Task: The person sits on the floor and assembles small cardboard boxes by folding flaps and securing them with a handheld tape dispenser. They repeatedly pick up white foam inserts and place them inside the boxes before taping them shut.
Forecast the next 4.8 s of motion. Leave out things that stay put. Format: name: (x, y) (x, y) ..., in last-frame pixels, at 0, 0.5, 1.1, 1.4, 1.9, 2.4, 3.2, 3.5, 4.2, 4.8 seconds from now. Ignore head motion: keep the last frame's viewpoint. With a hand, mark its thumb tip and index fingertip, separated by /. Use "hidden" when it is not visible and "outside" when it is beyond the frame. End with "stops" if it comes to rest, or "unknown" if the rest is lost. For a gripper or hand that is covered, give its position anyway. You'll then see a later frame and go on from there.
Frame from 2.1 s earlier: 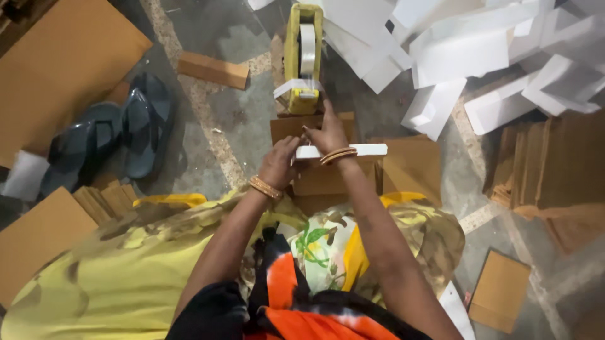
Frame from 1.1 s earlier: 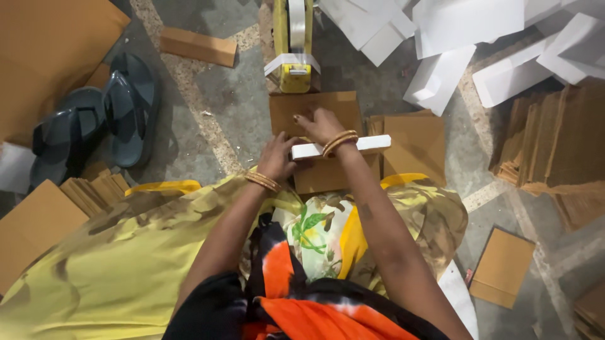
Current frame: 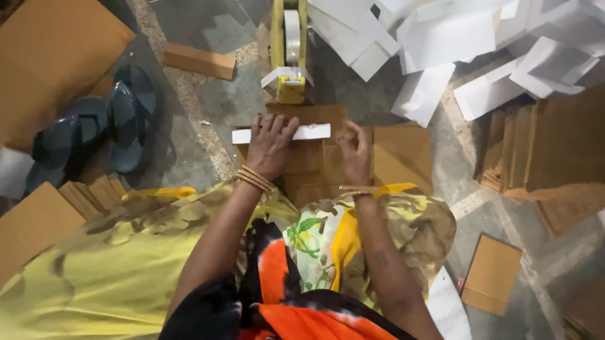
white box wrapped in brown cardboard: (295, 149) (294, 150) (293, 147) (294, 144) (291, 148) (293, 150) (292, 158) (303, 157) (304, 157) (320, 139)
left hand: (284, 142)/(295, 119) (283, 136)/(288, 115) (281, 138)/(287, 121) (283, 145)/(287, 120) (282, 144)/(286, 119) (279, 144)/(286, 128) (287, 150)/(297, 135) (275, 153)/(276, 133) (276, 148)/(277, 132) (284, 151)/(282, 121)
right hand: (340, 134)/(345, 122) (305, 88)/(307, 89) (312, 147)/(313, 140) (319, 140)/(333, 138) (323, 114)/(329, 86) (306, 111)/(313, 78) (324, 136)/(325, 122) (332, 163)/(330, 139) (301, 74)/(299, 76) (295, 152)/(291, 148)

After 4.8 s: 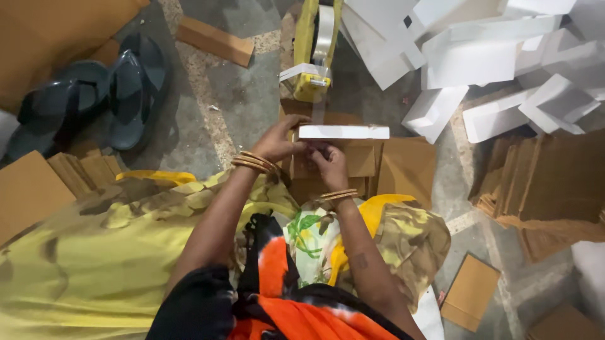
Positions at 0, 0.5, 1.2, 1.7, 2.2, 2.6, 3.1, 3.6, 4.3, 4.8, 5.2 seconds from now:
white box wrapped in brown cardboard: (342, 144) (327, 148) (336, 167) (339, 169) (339, 171) (308, 118) hidden hidden hidden hidden hidden
white folded insert: (471, 57) (471, 57) (471, 57) (471, 57) (471, 57) (471, 57) (471, 57) (493, 62) (352, 153) (333, 155) (335, 156)
creased brown cardboard sheet: hidden hidden hidden hidden hidden (339, 155) (339, 155) (339, 155) (339, 155) (333, 126) (336, 131)
left hand: (308, 149)/(311, 120) (302, 148)/(303, 122) (303, 155)/(317, 135) (314, 170)/(323, 142) (315, 168)/(313, 149) (276, 116)/(279, 94) (179, 45)/(181, 40) (284, 112)/(289, 108) (302, 110)/(300, 104) (307, 119)/(292, 104) (316, 126)/(301, 108)
right hand: (314, 152)/(310, 148) (333, 141)/(340, 140) (317, 124)/(318, 105) (321, 134)/(318, 115) (356, 124)/(359, 116) (431, 167)/(431, 162) (431, 130)/(444, 123) (452, 80)/(454, 95) (380, 160)/(376, 136) (359, 164)/(358, 139) (362, 166)/(360, 140)

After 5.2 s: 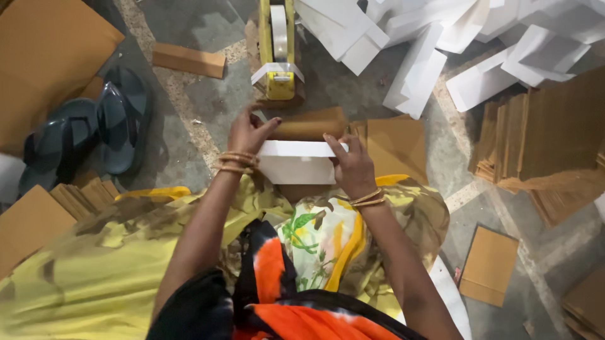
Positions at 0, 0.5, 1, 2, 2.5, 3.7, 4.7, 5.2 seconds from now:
white folded insert: (297, 161) (311, 154) (310, 152) (312, 149) (311, 151) (307, 141) (301, 145) (290, 146)
creased brown cardboard sheet: (396, 147) (396, 147) (396, 147) (397, 144) (418, 137) (296, 176) (299, 176) (286, 179)
left hand: (281, 126)/(264, 110) (290, 155)/(281, 129) (296, 151)/(287, 130) (295, 147)/(286, 126) (301, 146)/(290, 124) (283, 154)/(281, 135) (283, 158)/(271, 130) (261, 159)/(254, 134)
right hand: (336, 159)/(327, 133) (323, 156)/(348, 113) (331, 153)/(336, 128) (363, 171)/(392, 142) (411, 157)/(414, 149) (321, 169)/(315, 155) (327, 159)/(331, 134) (310, 156)/(328, 130)

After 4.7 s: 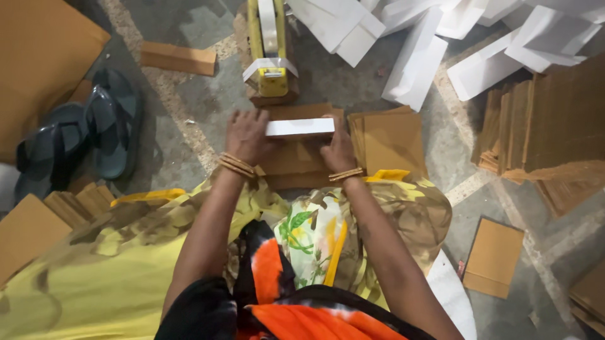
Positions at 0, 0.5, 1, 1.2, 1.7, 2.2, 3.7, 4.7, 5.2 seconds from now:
white folded insert: (295, 127) (285, 128) (270, 129) (269, 127) (268, 122) (269, 118) (292, 152) (287, 129) (300, 122)
creased brown cardboard sheet: (293, 155) (283, 157) (276, 156) (277, 153) (273, 153) (277, 150) (292, 173) (284, 157) (306, 150)
left hand: (280, 143)/(266, 117) (258, 145)/(250, 121) (259, 136)/(259, 121) (259, 134)/(260, 122) (259, 130)/(259, 119) (261, 133)/(257, 115) (281, 151)/(287, 139) (246, 145)/(247, 123) (263, 138)/(262, 119)
right hand: (322, 143)/(325, 118) (305, 141)/(321, 114) (308, 130)/(305, 102) (295, 74)/(289, 74) (296, 138)/(293, 137) (303, 130)/(313, 119) (319, 117)/(332, 99) (292, 66)/(288, 66) (277, 158)/(274, 154)

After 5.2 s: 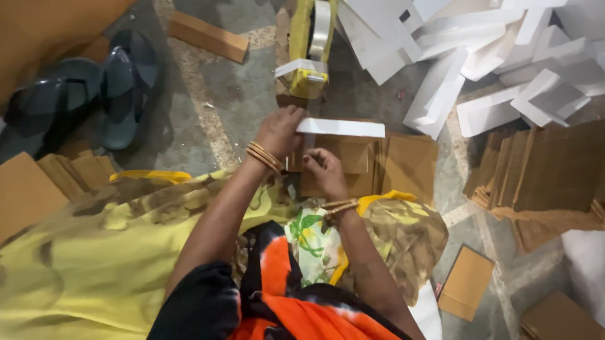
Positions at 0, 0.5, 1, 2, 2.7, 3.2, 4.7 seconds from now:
white folded insert: (340, 127) (342, 130) (331, 131) (334, 150) (333, 150) (363, 105) (318, 125)
creased brown cardboard sheet: (342, 155) (349, 158) (327, 159) (331, 176) (331, 174) (350, 145) (311, 151)
left hand: (300, 134)/(304, 116) (311, 143)/(305, 123) (303, 145)/(307, 122) (304, 163)/(310, 134) (302, 155)/(305, 141) (332, 142)/(326, 111) (304, 129)/(321, 109)
right hand: (306, 156)/(304, 152) (308, 153)/(305, 149) (327, 112)/(342, 80) (312, 129)/(313, 110) (312, 126)/(314, 111) (371, 144)/(377, 133) (328, 143)/(345, 109)

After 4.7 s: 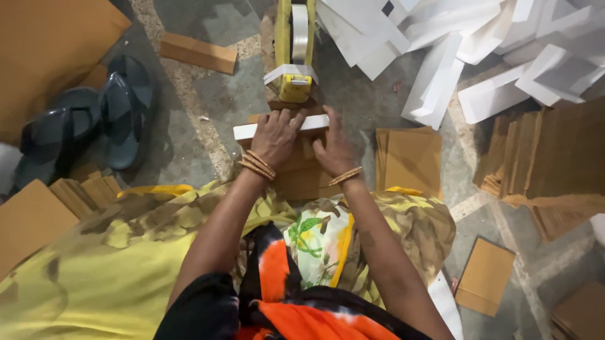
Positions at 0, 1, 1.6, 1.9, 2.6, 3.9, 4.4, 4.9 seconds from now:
white folded insert: (302, 124) (290, 121) (290, 119) (290, 122) (300, 140) (322, 132) (315, 127) (327, 119)
creased brown cardboard sheet: (299, 151) (290, 150) (292, 152) (292, 152) (291, 160) (316, 158) (309, 153) (338, 147)
left hand: (289, 130)/(302, 108) (283, 126)/(281, 115) (277, 132)/(283, 115) (278, 129)/(284, 114) (290, 139)/(295, 126) (275, 141)/(282, 123) (278, 134)/(283, 117) (291, 136)/(291, 115)
right hand: (315, 141)/(327, 104) (311, 135)/(310, 134) (318, 132)/(326, 127) (324, 116)/(332, 93) (315, 130)/(314, 111) (374, 128)/(366, 113) (310, 104)/(310, 106) (299, 143)/(295, 140)

